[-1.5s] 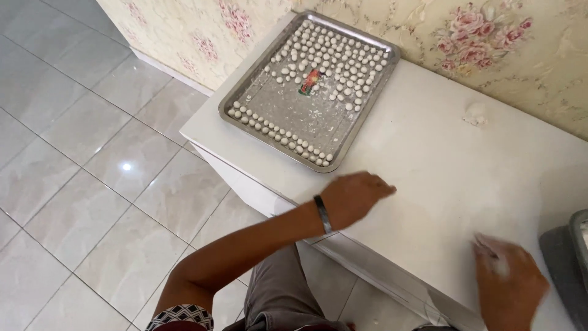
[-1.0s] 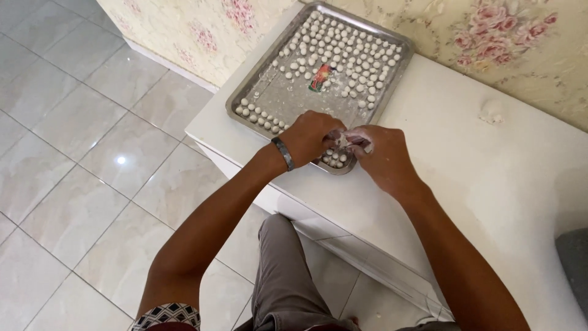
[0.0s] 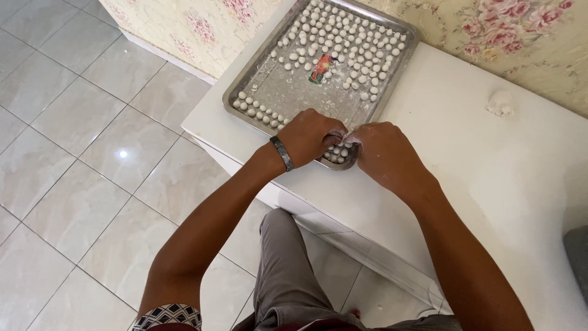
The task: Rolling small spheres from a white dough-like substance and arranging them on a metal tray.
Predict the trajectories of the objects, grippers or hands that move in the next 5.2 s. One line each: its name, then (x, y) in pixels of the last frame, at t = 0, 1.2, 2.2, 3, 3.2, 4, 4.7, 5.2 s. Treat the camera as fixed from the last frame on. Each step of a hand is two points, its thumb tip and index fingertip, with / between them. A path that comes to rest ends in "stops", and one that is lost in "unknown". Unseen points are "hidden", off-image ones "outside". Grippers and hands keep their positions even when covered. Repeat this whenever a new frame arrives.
left hand: (338, 141)/(343, 136) (489, 113)/(490, 95) (495, 109)/(500, 105) (436, 178)/(437, 174) (451, 159)/(455, 151) (475, 162)/(487, 125) (485, 171)/(484, 138) (470, 179)/(486, 154)
right hand: (357, 150)/(351, 141) (502, 124)/(520, 114) (527, 122)/(525, 115) (502, 218)/(505, 203) (489, 190)/(512, 172) (493, 171)/(519, 155) (494, 178)/(527, 156) (469, 191)/(492, 162)

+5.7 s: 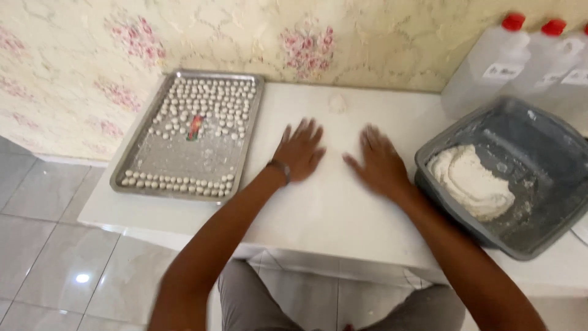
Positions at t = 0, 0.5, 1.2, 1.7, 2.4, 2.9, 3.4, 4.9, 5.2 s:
left hand: (324, 151)/(322, 129) (337, 167)/(341, 143) (335, 149)/(339, 130) (316, 116)/(343, 113) (333, 178)/(337, 155) (296, 193)/(307, 178) (222, 171)/(223, 160) (203, 174)/(207, 176) (198, 171)/(204, 174)
right hand: (346, 158)/(362, 134) (331, 176)/(342, 148) (360, 147)/(355, 131) (363, 173)/(364, 158) (349, 181)/(356, 155) (375, 199)/(373, 182) (247, 170)/(243, 163) (210, 175)/(212, 163) (208, 171)/(209, 166)

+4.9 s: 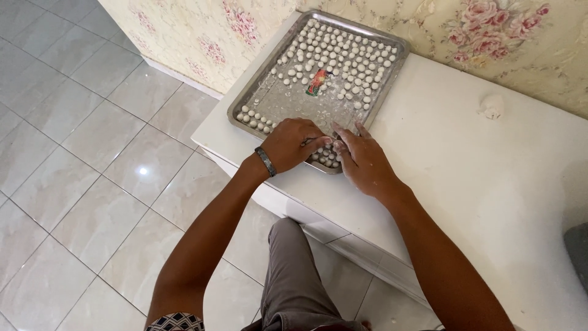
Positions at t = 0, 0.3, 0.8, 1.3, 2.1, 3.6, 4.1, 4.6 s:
small lump of white dough: (492, 107) (492, 107) (495, 107) (498, 107) (499, 110) (508, 110) stops
left hand: (326, 141)/(326, 143) (326, 136)/(328, 141) (381, 119)/(378, 116) (493, 118)/(490, 105) (475, 111)/(482, 104) (465, 132)/(467, 131) (456, 191)/(454, 167) (477, 166)/(486, 136)
right hand: (336, 145)/(337, 132) (339, 142)/(335, 134) (444, 120)/(451, 115) (497, 122)/(506, 118) (513, 129)/(519, 124) (504, 156)/(508, 156) (504, 212)/(506, 199) (484, 165)/(497, 149)

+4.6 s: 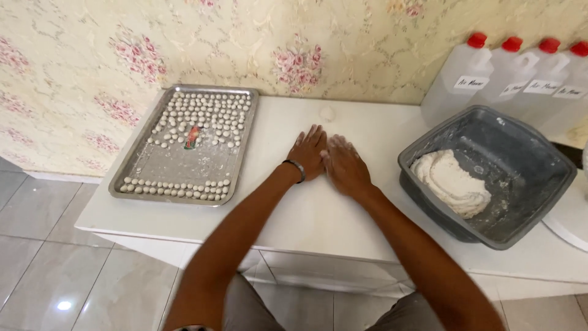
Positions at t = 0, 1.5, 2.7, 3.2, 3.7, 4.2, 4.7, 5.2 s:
left hand: (326, 157)/(324, 135) (331, 156)/(323, 142) (334, 158)/(323, 138) (331, 161)/(325, 140) (326, 179)/(325, 157) (317, 152)/(306, 133) (329, 162)/(331, 145) (315, 157)/(311, 138)
right hand: (323, 155)/(330, 141) (328, 168)/(335, 150) (328, 157)/(342, 140) (322, 164)/(328, 145) (326, 181)/(337, 159) (337, 159)/(354, 142) (325, 170)/(332, 150) (340, 167)/(352, 145)

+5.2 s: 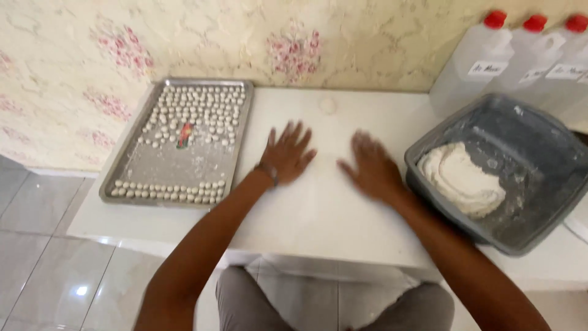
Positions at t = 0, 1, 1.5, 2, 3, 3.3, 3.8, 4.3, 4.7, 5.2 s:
left hand: (314, 153)/(311, 132) (316, 183)/(315, 159) (266, 212)/(282, 193) (179, 178)/(181, 164) (176, 188)/(185, 178) (171, 187)/(179, 179) (174, 188)/(184, 182) (175, 180)/(183, 171) (304, 120)/(305, 118) (328, 106)/(324, 104)
right hand: (341, 164)/(355, 139) (333, 189)/(341, 164) (384, 212)/(375, 204) (192, 177)/(185, 169) (195, 179)/(188, 172) (190, 180)/(187, 172) (196, 181)/(189, 176) (244, 144)/(235, 138) (334, 120)/(345, 109) (333, 112)/(337, 107)

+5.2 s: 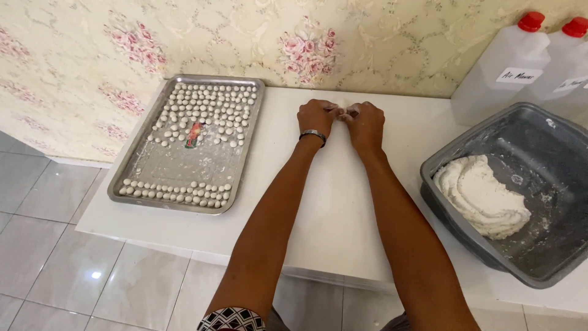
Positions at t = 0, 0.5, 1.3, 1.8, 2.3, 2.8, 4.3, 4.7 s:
left hand: (338, 110)/(335, 108) (330, 114)/(330, 110) (330, 115)/(331, 116) (337, 116)/(333, 111) (333, 115)/(332, 110) (331, 152)/(329, 144) (337, 157)/(335, 147) (317, 160)/(319, 159)
right hand: (343, 116)/(348, 111) (349, 118)/(351, 118) (355, 120)/(355, 122) (354, 115)/(357, 114) (353, 123)/(356, 116) (345, 157)/(353, 152) (344, 162)/(351, 163) (360, 177)/(362, 169)

